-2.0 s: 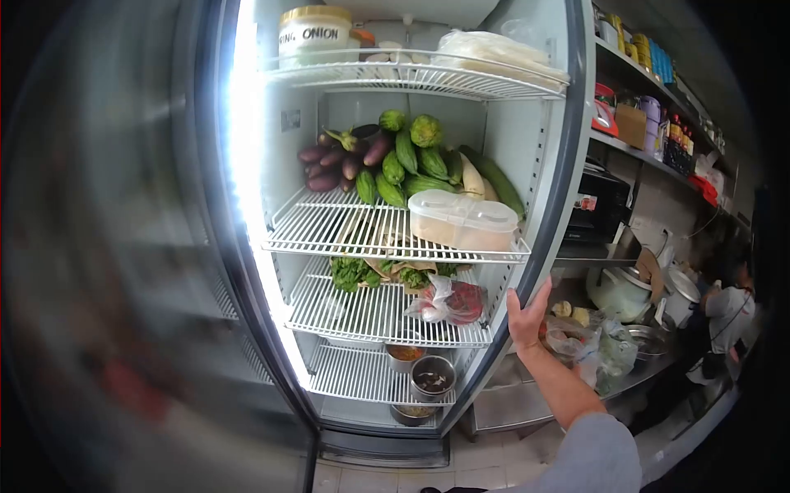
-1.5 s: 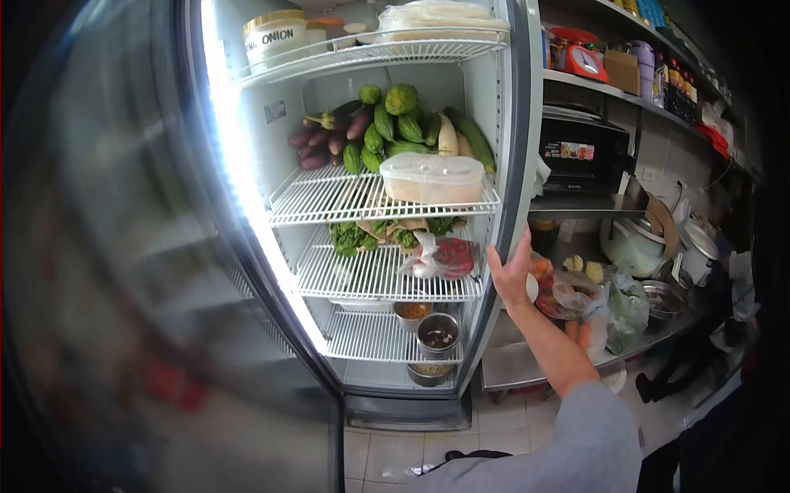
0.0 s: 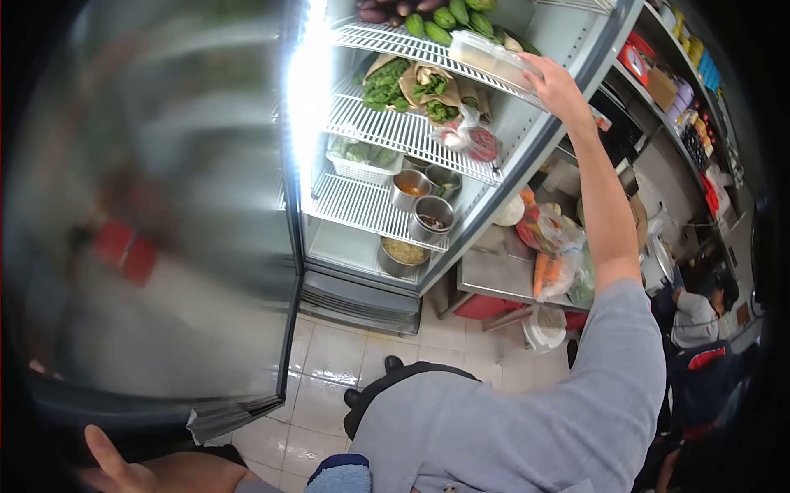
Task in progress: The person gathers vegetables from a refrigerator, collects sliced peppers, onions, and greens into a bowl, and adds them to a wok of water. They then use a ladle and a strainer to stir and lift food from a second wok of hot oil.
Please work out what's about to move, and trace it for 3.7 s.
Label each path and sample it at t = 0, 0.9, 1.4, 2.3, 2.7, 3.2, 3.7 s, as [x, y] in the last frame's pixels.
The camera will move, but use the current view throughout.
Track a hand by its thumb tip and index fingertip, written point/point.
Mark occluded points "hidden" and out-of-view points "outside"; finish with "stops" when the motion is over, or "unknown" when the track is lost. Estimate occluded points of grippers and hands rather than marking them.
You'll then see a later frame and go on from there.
glass refrigerator door: [160, 234] [172, 266] [242, 259] outside hidden hidden hidden
right hand: [529, 72]/[524, 55] [557, 160]/[551, 137] [478, 402]/[474, 392] [449, 448]/[448, 438] [452, 491]/[455, 488] [437, 479]/[441, 470] outside/[446, 487]

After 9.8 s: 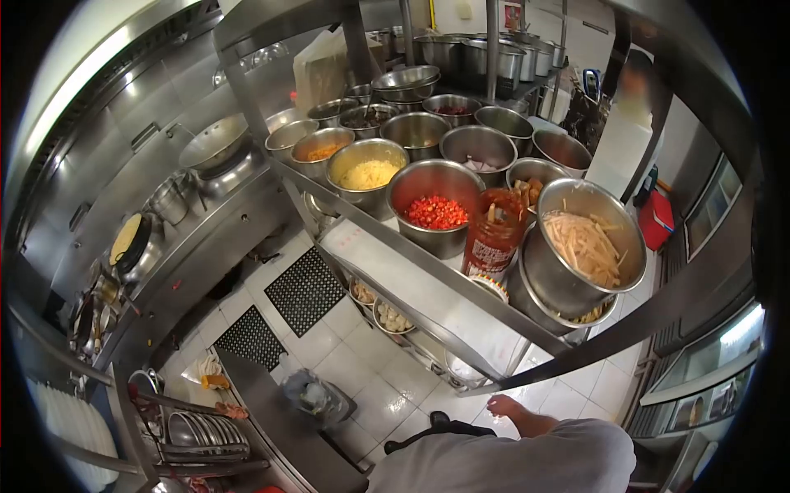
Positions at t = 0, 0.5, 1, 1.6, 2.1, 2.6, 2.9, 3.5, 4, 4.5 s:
steel mixing bowl: hidden [246, 462] [294, 277] [275, 236] [277, 254] [276, 256] [278, 256] [277, 255] [281, 247] [292, 244]
handful of red and green bell pepper slices: hidden hidden [424, 149] [424, 149] [424, 149] hidden hidden hidden [426, 132] [431, 122]

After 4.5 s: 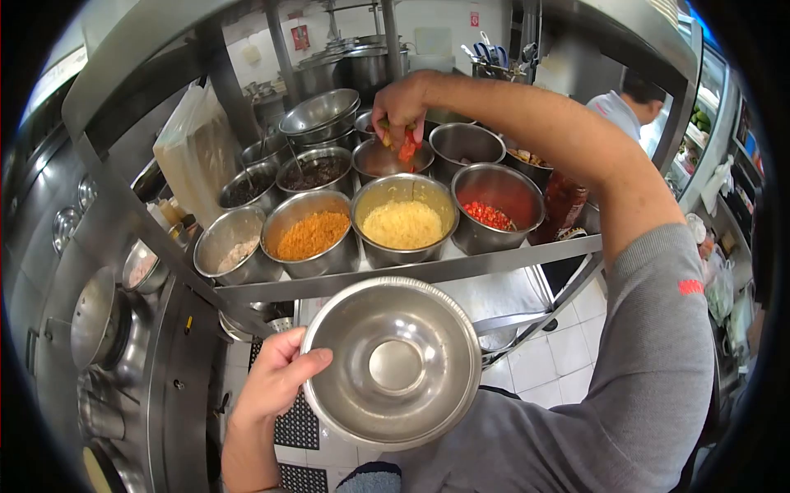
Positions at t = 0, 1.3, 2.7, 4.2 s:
steel mixing bowl: [391, 361] [399, 352] [342, 359] [365, 375]
handful of red and green bell pepper slices: [399, 141] [396, 333] [355, 362] [375, 379]
left hand: [329, 354]/[336, 348] [336, 334]/[347, 323] [284, 353]/[292, 341] [308, 370]/[314, 358]
right hand: [402, 152]/[386, 143] [408, 328]/[381, 330] [467, 184]/[454, 181] [455, 165]/[453, 160]

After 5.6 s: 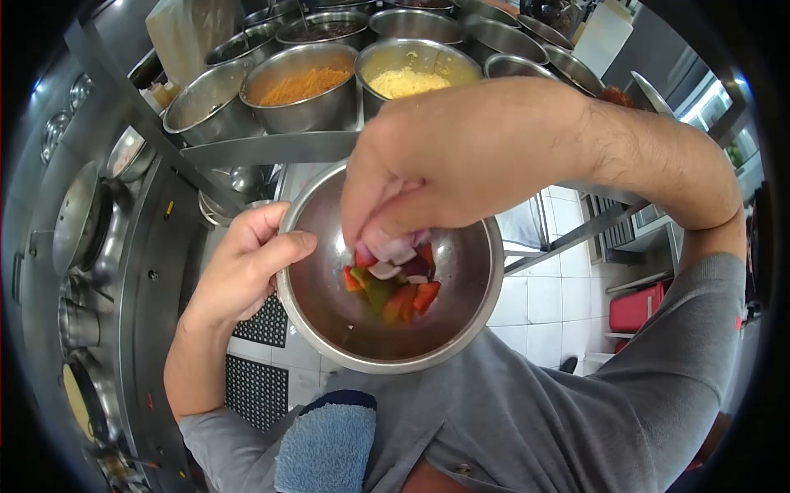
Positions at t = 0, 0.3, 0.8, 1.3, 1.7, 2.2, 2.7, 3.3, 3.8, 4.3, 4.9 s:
steel mixing bowl: [390, 265] [363, 273] [282, 259] [284, 254] [275, 253] [286, 250] [307, 260] [315, 281] [418, 271] [469, 284] [441, 282]
handful of red and green bell pepper slices: [393, 292] [369, 304] [299, 293] [294, 288] [288, 286] [297, 285] [316, 295] [321, 312] [411, 300] [457, 318] [434, 314]
handful of red onion chunks: [395, 246] [362, 266] [288, 260] [287, 256] [281, 255] [291, 253] [312, 259] [317, 278] [412, 267] [422, 274] [432, 281]
handful of cut green onions: hidden hidden hidden hidden [488, 22] [487, 20] [491, 15] outside outside [477, 294] [450, 289]
left hand: [310, 237]/[322, 232] [287, 258]/[297, 237] [211, 254]/[228, 232] [219, 251]/[234, 230] [212, 252]/[224, 233] [222, 246]/[234, 229] [243, 249]/[258, 230] [249, 271]/[260, 258] [360, 248]/[366, 247] [407, 266]/[406, 264] [393, 250]/[409, 245]
right hand: [382, 231]/[369, 220] outside outside [482, 36]/[472, 30] [489, 18]/[475, 18] [489, 23]/[486, 19] [495, 12]/[492, 7] outside outside [525, 259]/[504, 258] [486, 161]/[467, 163]

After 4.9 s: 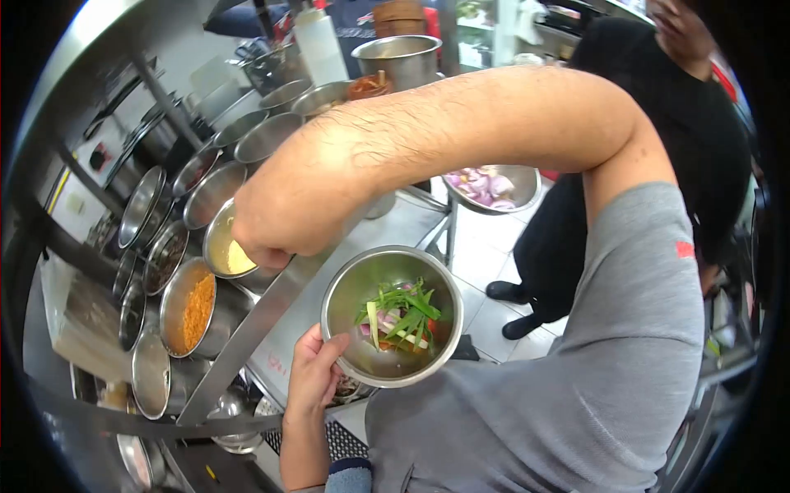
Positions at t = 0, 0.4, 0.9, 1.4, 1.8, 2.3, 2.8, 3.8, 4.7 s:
steel mixing bowl: [391, 316] [391, 335] [440, 315] [439, 325] [431, 325] [418, 332] [404, 333] [325, 430] outside
handful of red and green bell pepper slices: [413, 335] [403, 360] [441, 337] hidden hidden hidden hidden hidden hidden
handful of red onion chunks: [386, 322] [387, 342] hidden hidden hidden hidden hidden hidden hidden
handful of cut green onions: [401, 312] [399, 337] [451, 324] hidden hidden hidden hidden hidden hidden
portion of sliced shallots and ginger: [481, 186] [481, 186] [481, 186] [451, 348] [421, 359] [402, 357] [384, 357] [286, 471] outside
left hand: [344, 335]/[348, 321] [346, 346]/[352, 338] [392, 318]/[401, 310] [389, 313]/[396, 309] [393, 320]/[399, 314] [384, 335]/[392, 329] [370, 349]/[376, 336] [310, 451]/[311, 441] outside
right hand: [305, 241]/[302, 251] [323, 330]/[321, 318] [519, 209]/[517, 203] [474, 274]/[468, 262] [480, 285]/[467, 274] [433, 306]/[430, 287] [429, 325]/[417, 308] [334, 425]/[314, 419] outside

